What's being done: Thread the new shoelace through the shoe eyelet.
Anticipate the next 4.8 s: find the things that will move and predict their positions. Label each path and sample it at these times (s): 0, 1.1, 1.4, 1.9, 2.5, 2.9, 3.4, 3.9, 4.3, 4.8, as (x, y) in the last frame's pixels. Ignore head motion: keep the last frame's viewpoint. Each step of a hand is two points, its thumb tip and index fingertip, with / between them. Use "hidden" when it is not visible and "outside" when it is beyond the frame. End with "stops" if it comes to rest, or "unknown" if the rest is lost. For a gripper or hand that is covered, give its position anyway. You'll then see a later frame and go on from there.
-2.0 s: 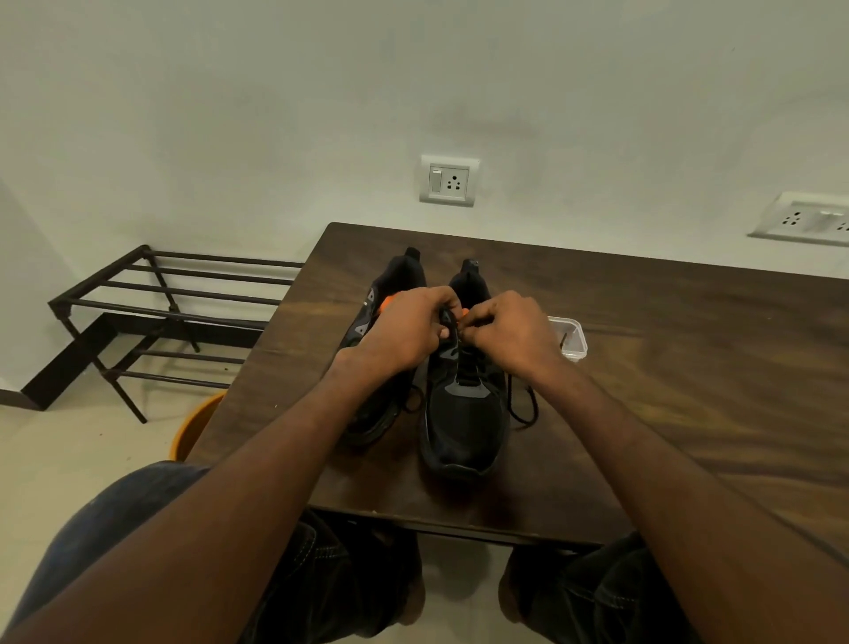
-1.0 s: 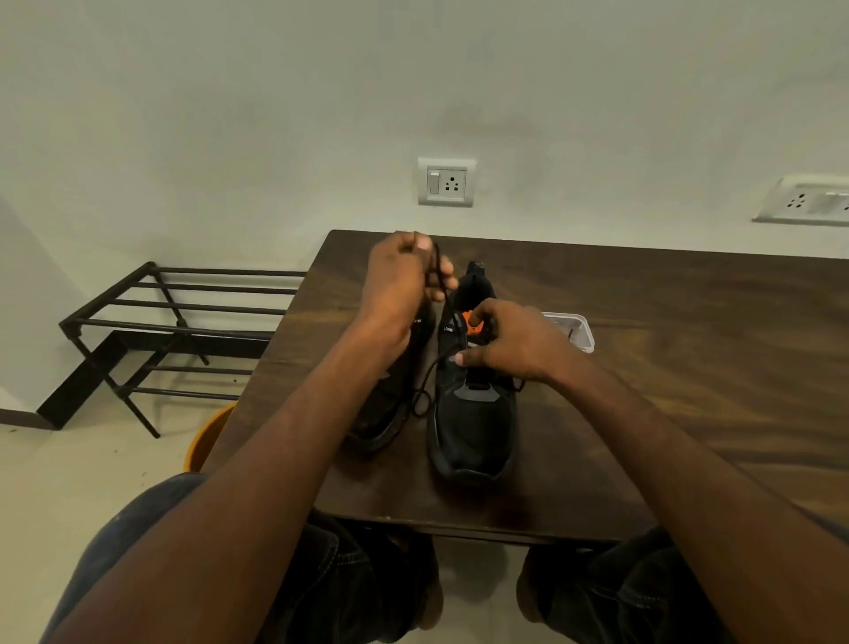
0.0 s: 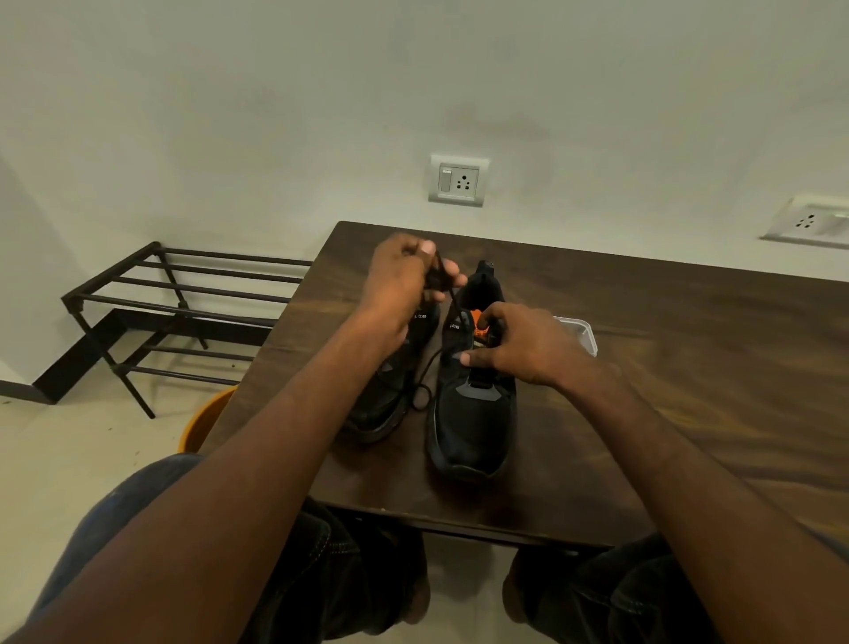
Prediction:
black shoelace: (463, 337) (450, 343) (446, 340) (505, 314) (490, 344) (487, 344) (482, 348) (488, 354) (487, 352) (498, 349)
left hand: (424, 248)/(434, 251) (444, 309)/(441, 296) (434, 317)/(424, 311) (525, 262)/(536, 287) (490, 331)/(494, 332) (483, 327)/(483, 332) (466, 309)/(476, 308) (486, 321)/(487, 321) (489, 334)/(490, 330) (489, 336)/(499, 335)
right hand: (460, 358)/(478, 321) (440, 351)/(454, 345) (460, 355)/(462, 336) (540, 281)/(526, 279) (514, 311)/(516, 312) (509, 309)/(507, 305) (499, 324)/(480, 299) (513, 333)/(497, 322) stops

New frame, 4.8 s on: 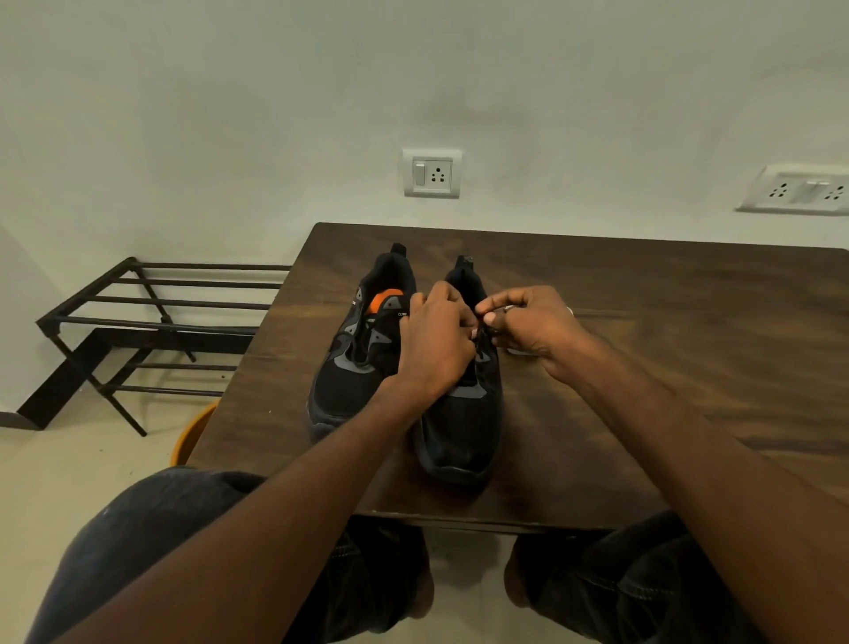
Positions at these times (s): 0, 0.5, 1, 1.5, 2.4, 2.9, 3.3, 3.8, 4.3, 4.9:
black shoelace: (479, 341) (472, 348) (484, 336) (485, 329) (476, 335) (469, 348) (470, 348) (478, 322) (471, 326) (464, 335)
left hand: (469, 329)/(479, 327) (450, 325)/(471, 316) (441, 322)/(466, 322) (426, 324)/(464, 321) (440, 327)/(449, 297) (442, 328)/(447, 298) (448, 284)/(442, 290) (443, 273)/(450, 279) (444, 280)/(445, 284) (449, 278)/(449, 283)
right hand: (493, 319)/(479, 313) (488, 334)/(483, 335) (542, 299)/(533, 300) (562, 289)/(555, 276) (507, 315)/(509, 315) (487, 334)/(494, 337) (474, 333)/(472, 330) (547, 291)/(539, 291) (501, 307)/(489, 305) (464, 306)/(458, 302)

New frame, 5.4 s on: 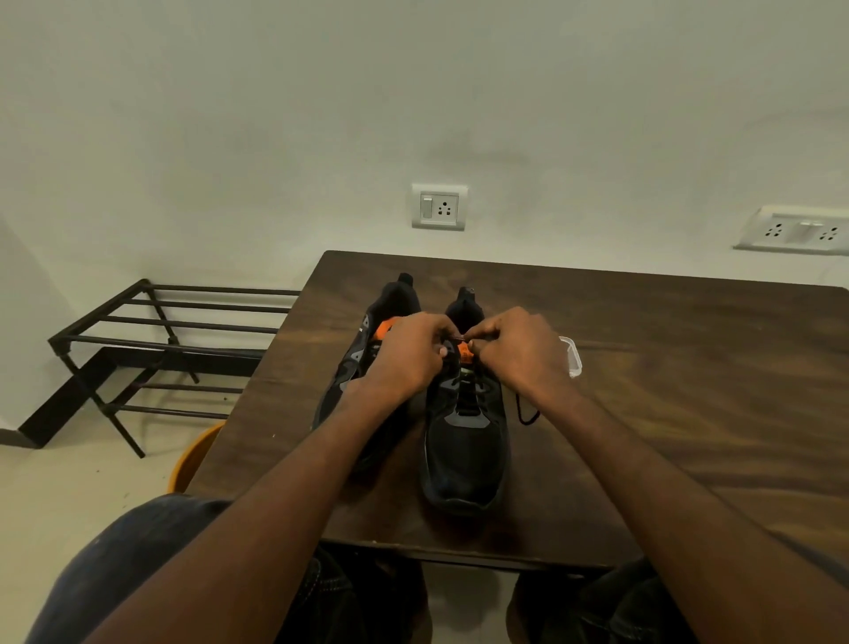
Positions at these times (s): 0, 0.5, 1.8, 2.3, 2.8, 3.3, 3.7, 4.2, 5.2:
black shoelace: (467, 372) (465, 375) (457, 367) (452, 364) (432, 364) (471, 346) (470, 354) (466, 355) (466, 371)
left hand: (439, 345)/(458, 331) (437, 351)/(452, 337) (413, 273)/(418, 281) (414, 295)/(418, 302) (403, 326)/(416, 323) (441, 297)/(443, 296) (449, 342)/(442, 349) (437, 344)/(433, 348) (458, 331)/(464, 336)
right hand: (472, 339)/(463, 330) (460, 348)/(452, 343) (491, 364)/(465, 336) (488, 377)/(464, 338) (425, 365)/(435, 365) (513, 291)/(506, 278) (511, 312)/(506, 309) (493, 322)/(499, 328) (492, 355)/(468, 333)

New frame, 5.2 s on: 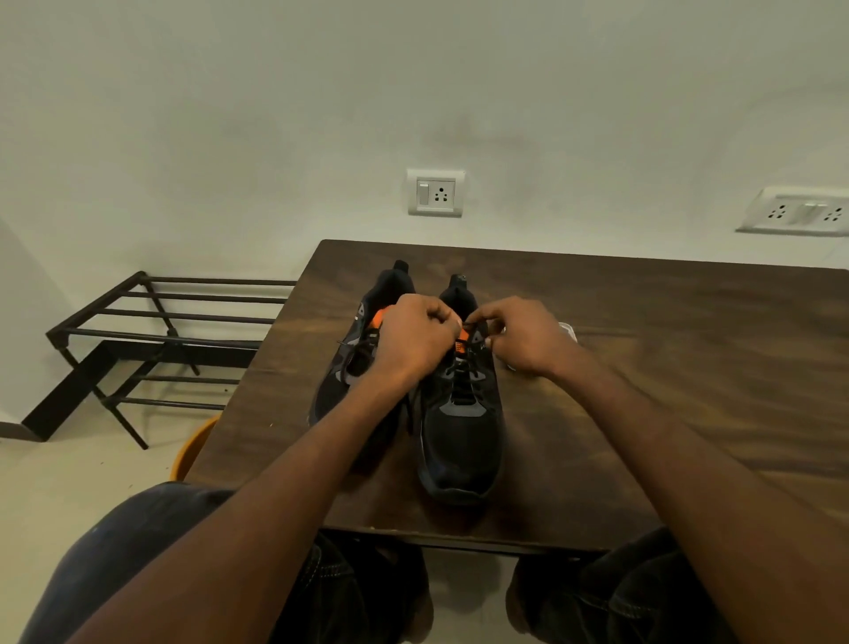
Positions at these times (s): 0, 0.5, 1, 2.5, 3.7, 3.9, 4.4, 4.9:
black shoelace: (463, 359) (467, 360) (470, 359) (474, 353) (461, 377) (446, 357) (458, 352) (468, 338)
left hand: (454, 318)/(461, 323) (467, 325)/(471, 330) (468, 328)/(468, 329) (440, 329)/(452, 316) (454, 308)/(438, 352) (443, 327)/(445, 350) (440, 305)/(446, 313) (465, 306)/(465, 301)
right hand: (489, 342)/(465, 320) (495, 333)/(474, 328) (495, 334)/(472, 332) (528, 308)/(523, 287) (460, 362)/(434, 361) (440, 352)/(444, 357) (464, 329)/(459, 327) (492, 292)/(474, 286)

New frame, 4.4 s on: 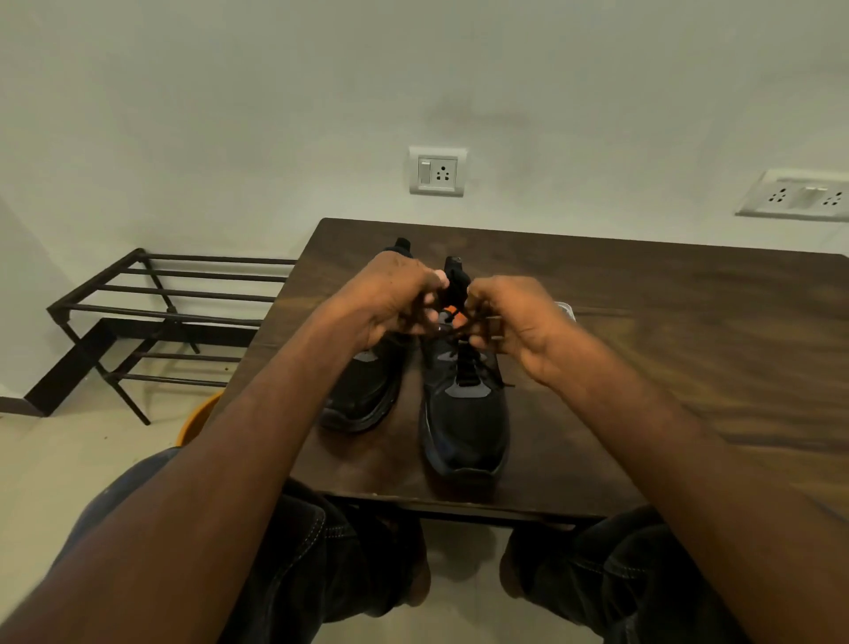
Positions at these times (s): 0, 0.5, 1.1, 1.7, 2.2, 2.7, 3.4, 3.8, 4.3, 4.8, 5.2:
black shoelace: (459, 325) (474, 308) (460, 312) (471, 327) (463, 331) (466, 334) (467, 322) (464, 314) (468, 312) (467, 306) (468, 315)
left hand: (442, 279)/(448, 287) (466, 280)/(466, 275) (454, 261)/(444, 276) (411, 295)/(403, 286) (445, 313)/(446, 316) (448, 318)/(446, 313) (449, 276)/(450, 292) (441, 277)/(461, 287) (468, 294)/(464, 290) (470, 308)/(455, 304) (463, 297)/(473, 297)
right hand: (465, 302)/(461, 300) (494, 267)/(475, 261) (451, 275)/(457, 297) (522, 303)/(539, 308) (464, 332)/(480, 336) (476, 332)/(482, 316) (472, 279)/(466, 301) (478, 289)/(458, 289) (473, 292)/(472, 287) (487, 289)/(479, 297) (481, 304)/(470, 305)

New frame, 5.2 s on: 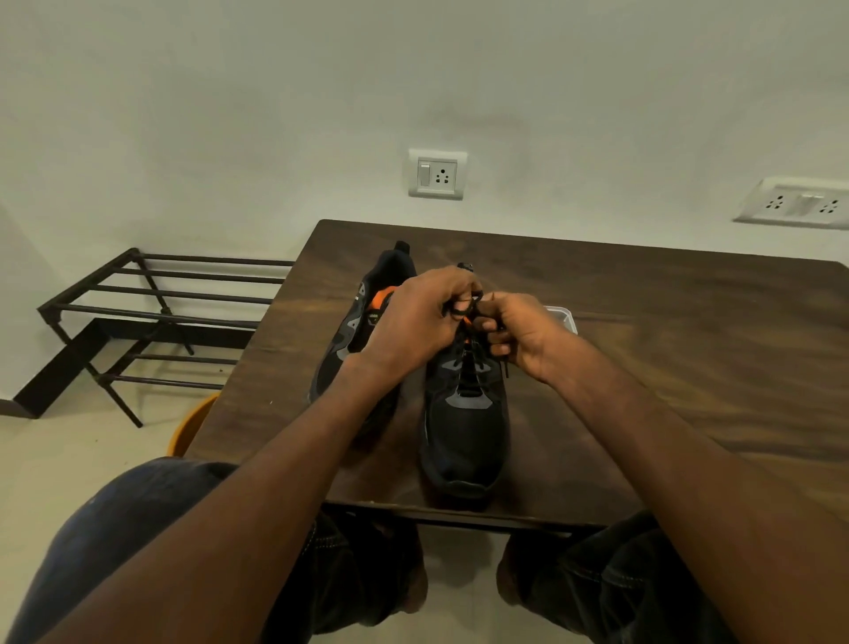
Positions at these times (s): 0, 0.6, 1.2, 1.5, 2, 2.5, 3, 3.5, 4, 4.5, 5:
black sneaker with orange tongue, laced: (466, 394) (466, 394) (466, 394) (466, 394) (466, 394) (466, 394) (464, 392) (447, 353) stops
black shoelace: (471, 325) (472, 330) (466, 327) (471, 324) (476, 334) (476, 344) (453, 338) stops
bundled black shoelace: hidden hidden hidden hidden (529, 329) (529, 329) (529, 329) (529, 329) (538, 328) (541, 328) (507, 266)
left hand: (463, 303)/(473, 304) (461, 307)/(472, 296) (455, 302)/(463, 293) (450, 307)/(444, 294) (429, 325)/(426, 298) (415, 322)/(418, 301) (421, 333)/(407, 294) (397, 388)/(355, 337) (525, 340)/(527, 316) (521, 338)/(524, 317) (520, 287)/(515, 268)
right hand: (481, 309)/(470, 311) (474, 308)/(463, 313) (459, 318)/(468, 300) (491, 302)/(480, 307) (545, 336)/(544, 340) (561, 365)/(561, 371) (441, 392)/(480, 328) (421, 358)/(467, 300) (542, 317)/(554, 321) (526, 317)/(545, 318) (525, 270)/(511, 273)

